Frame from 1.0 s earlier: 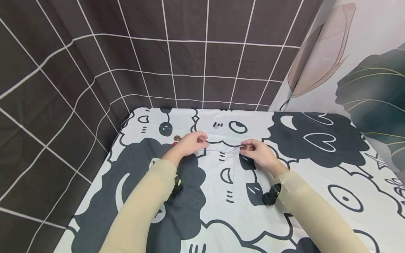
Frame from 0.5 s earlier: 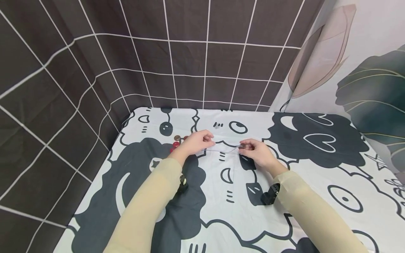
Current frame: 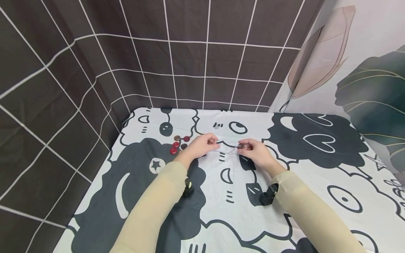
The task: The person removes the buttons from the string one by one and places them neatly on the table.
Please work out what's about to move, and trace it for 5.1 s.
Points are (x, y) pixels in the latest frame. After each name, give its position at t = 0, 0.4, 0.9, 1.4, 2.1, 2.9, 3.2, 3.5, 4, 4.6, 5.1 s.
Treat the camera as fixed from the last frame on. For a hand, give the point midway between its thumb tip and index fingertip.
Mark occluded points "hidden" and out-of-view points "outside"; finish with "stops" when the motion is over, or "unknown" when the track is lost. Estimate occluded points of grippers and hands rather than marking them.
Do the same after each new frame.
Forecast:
thin white string: (228, 153) (229, 153) (231, 153) (230, 152) (231, 153) (231, 154) (231, 153) (231, 151) (233, 147) stops
dark brown button: (242, 147) (241, 147) (240, 147) (239, 148) (238, 147) (235, 144) (232, 142) (231, 142) (229, 141) (226, 140) (221, 139)
left hand: (221, 143) (227, 144) (232, 145) (236, 147) (238, 147) (240, 146) (237, 145) (236, 144) (233, 143) (230, 142) (225, 141)

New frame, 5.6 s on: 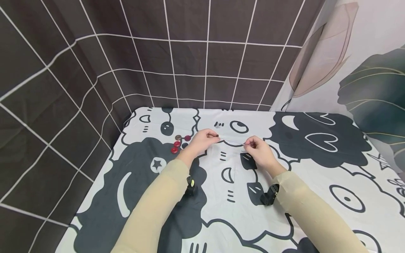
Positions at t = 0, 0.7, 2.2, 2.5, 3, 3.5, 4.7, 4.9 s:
thin white string: (230, 141) (227, 140) (224, 139) (224, 141) (224, 143) (224, 146) (223, 151) (223, 151)
dark brown button: (217, 136) (211, 136) (203, 134) (201, 134) (199, 135) (196, 135) (187, 136) (184, 136)
left hand: (221, 138) (215, 138) (205, 136) (204, 136) (202, 137) (199, 137) (189, 136) (187, 137)

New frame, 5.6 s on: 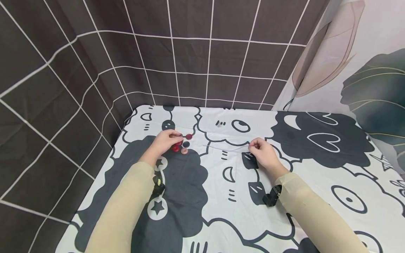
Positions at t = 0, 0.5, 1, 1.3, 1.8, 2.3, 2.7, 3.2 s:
dark brown button: (181, 136) (179, 140) (174, 147) (173, 151) stops
left hand: (184, 137) (180, 142) (176, 150) (174, 154) stops

